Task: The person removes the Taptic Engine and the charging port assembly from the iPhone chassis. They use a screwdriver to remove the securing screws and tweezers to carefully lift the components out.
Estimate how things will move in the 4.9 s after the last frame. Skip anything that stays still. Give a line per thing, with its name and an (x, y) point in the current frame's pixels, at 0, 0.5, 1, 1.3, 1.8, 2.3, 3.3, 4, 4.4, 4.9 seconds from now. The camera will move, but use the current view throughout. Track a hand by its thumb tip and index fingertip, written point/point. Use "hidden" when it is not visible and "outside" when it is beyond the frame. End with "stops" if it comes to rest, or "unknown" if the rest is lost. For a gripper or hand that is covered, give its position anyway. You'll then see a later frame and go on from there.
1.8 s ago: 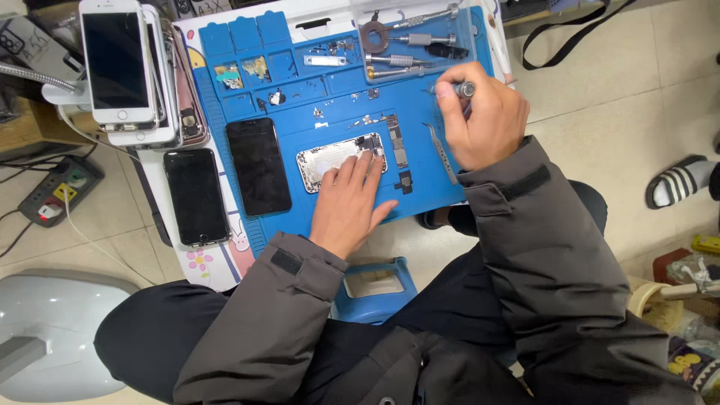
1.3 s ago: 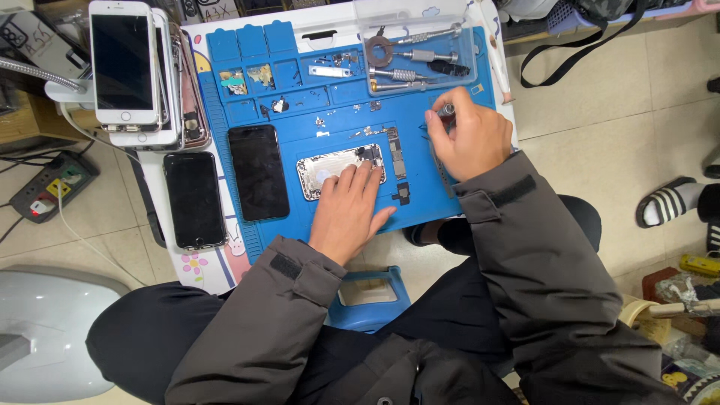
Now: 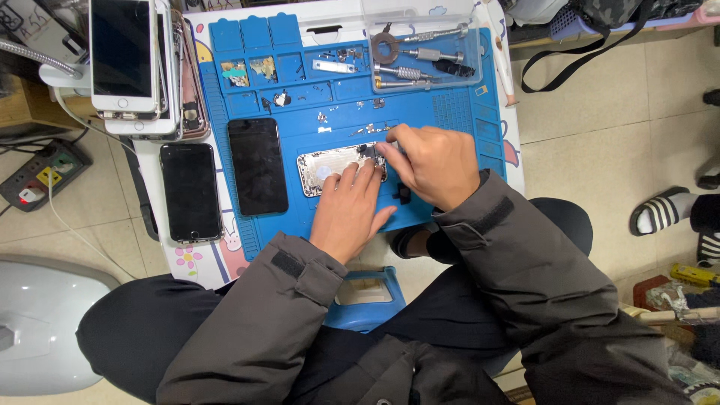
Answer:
right hand: (383, 139)/(391, 138) (391, 148)/(382, 133) (392, 147)/(386, 137) (391, 148)/(384, 132) (395, 157)/(387, 146) (392, 148)/(384, 129) (395, 152)/(395, 139) (396, 154)/(394, 135) (396, 160)/(394, 142) (400, 158)/(397, 141)

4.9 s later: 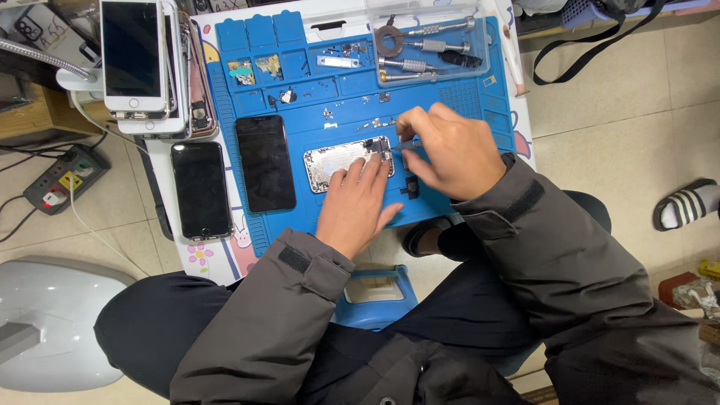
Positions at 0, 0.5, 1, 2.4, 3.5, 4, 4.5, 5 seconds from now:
blue-handled precision screwdriver: (409, 145) (449, 127) (441, 135) (435, 59) stops
curved metal tweezers: hidden hidden hidden (456, 163) (474, 157) (460, 164) (457, 160) (454, 158)
left hand: (402, 203)/(385, 166) (386, 172)/(380, 160) (385, 164)/(385, 159) (391, 175)/(393, 176) (390, 170)/(395, 169) (394, 175)/(399, 173) (394, 177)/(402, 173) (394, 182)/(401, 167)
right hand: (406, 151)/(401, 133) (433, 132)/(450, 111) (424, 136)/(440, 111) (457, 102)/(461, 103) (445, 162)/(440, 157) (429, 164)/(427, 163) (428, 161)/(423, 163) (425, 158)/(421, 164)

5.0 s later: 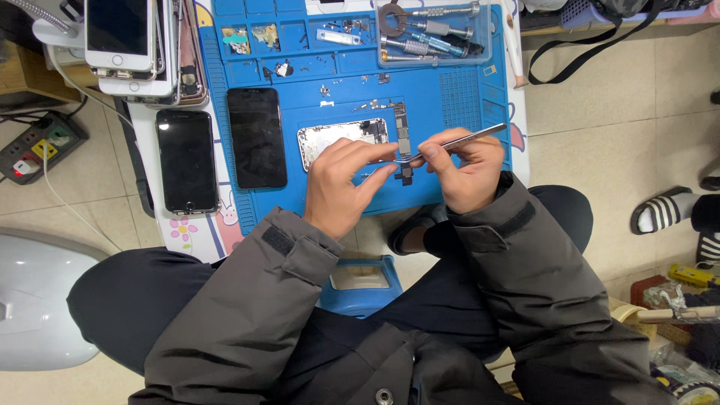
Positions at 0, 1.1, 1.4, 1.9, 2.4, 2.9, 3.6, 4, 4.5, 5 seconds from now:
blue-handled precision screwdriver: (436, 44) (436, 44) (436, 44) (436, 44) (436, 44) (436, 44) (438, 43) (516, 38) (465, 120) (414, 132)
curved metal tweezers: (453, 143) (400, 199) (398, 199) (472, 106) (463, 103) (451, 88) stops
left hand: (391, 165)/(399, 148) (357, 164)/(364, 158) (360, 164)/(366, 158) (377, 163)/(377, 149) (373, 163)/(374, 154) (366, 174)/(375, 145) (377, 171)/(379, 143) (385, 173)/(375, 140) (391, 176)/(375, 145) (392, 177)/(376, 146)
right hand: (423, 141)/(419, 148) (388, 188)/(383, 188) (390, 187)/(384, 185) (473, 95)/(460, 82) (469, 115)/(460, 95) (471, 81)/(467, 72) (454, 45)/(455, 40) (498, 36)/(505, 23) (453, 117)/(455, 112) (401, 127)/(408, 130)

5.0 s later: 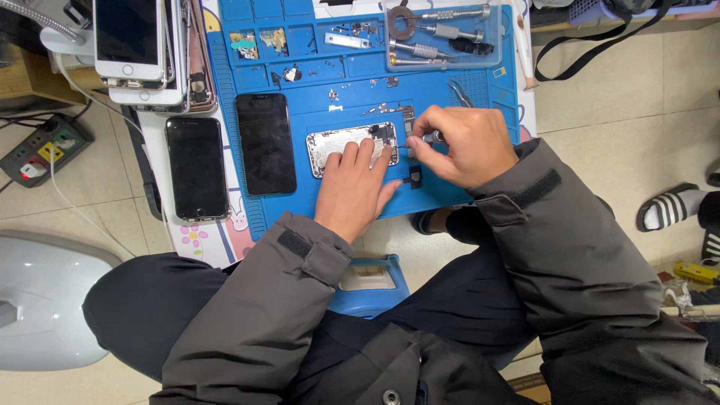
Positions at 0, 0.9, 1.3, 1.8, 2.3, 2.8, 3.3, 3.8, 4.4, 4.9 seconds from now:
blue-handled precision screwdriver: (425, 138) (406, 132) (404, 128) (409, 129) (409, 131) (409, 134) (413, 142) (415, 139) stops
right hand: (412, 133)/(420, 136) (403, 124)/(407, 128) (402, 131)/(399, 119) (406, 136)/(405, 128) (405, 138)/(399, 121) (410, 143)/(407, 130) (410, 148)/(411, 135) stops

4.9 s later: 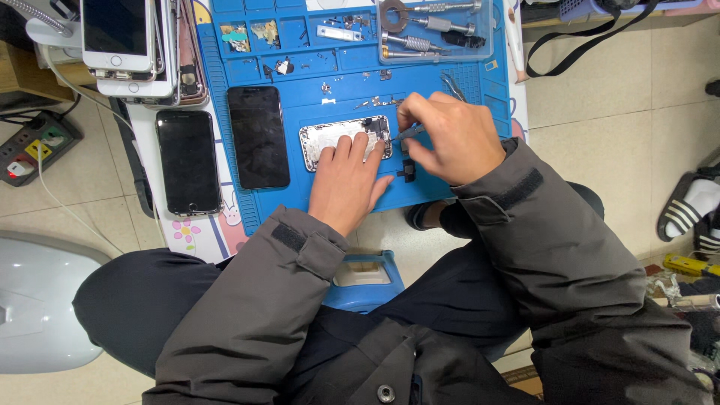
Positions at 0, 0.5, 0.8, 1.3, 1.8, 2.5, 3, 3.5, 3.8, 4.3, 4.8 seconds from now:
blue-handled precision screwdriver: (412, 132) (414, 131) (421, 127) (451, 118) (446, 39) (439, 39) stops
curved metal tweezers: (453, 88) (453, 88) hidden hidden hidden (464, 93) (475, 95) (490, 105) (478, 104) (459, 146) (461, 153)
left hand: (393, 177)/(379, 145) (385, 165)/(373, 145) (378, 147)/(378, 139) (375, 147)/(379, 142) (369, 151)/(371, 140) (358, 150)/(361, 146) (381, 141)/(384, 134) (387, 152)/(394, 148) (367, 158)/(374, 154) (383, 158)/(387, 158) (386, 153)/(393, 150)
right hand: (407, 139)/(404, 127) (407, 138)/(408, 125) (409, 134)/(412, 119) (427, 122)/(435, 108) (444, 42)/(442, 25) (470, 104)/(477, 96) (473, 104)/(478, 89) (479, 108)/(476, 102) (464, 113)/(472, 117) (417, 142)/(426, 141) (426, 146)/(425, 153)

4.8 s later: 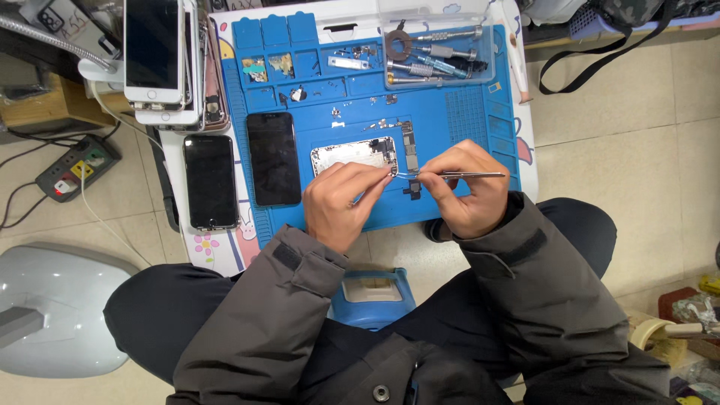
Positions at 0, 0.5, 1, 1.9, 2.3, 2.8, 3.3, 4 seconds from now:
curved metal tweezers: (454, 174) (455, 174) (450, 187) (439, 193) (439, 194) (442, 192) (406, 208) (405, 209)
left hand: (386, 174)/(393, 172) (390, 174)/(392, 172) (387, 176)/(390, 173) (382, 174)/(390, 173) (384, 177)/(390, 175) (388, 187)/(389, 167) (355, 165)/(357, 158) (358, 170)/(361, 159)
right hand: (421, 168)/(422, 175) (419, 171)/(420, 181) (412, 176)/(411, 179) (404, 183)/(402, 184) (403, 184)/(400, 185) (409, 187)/(410, 186) (391, 202)/(387, 199) (388, 202)/(382, 200)

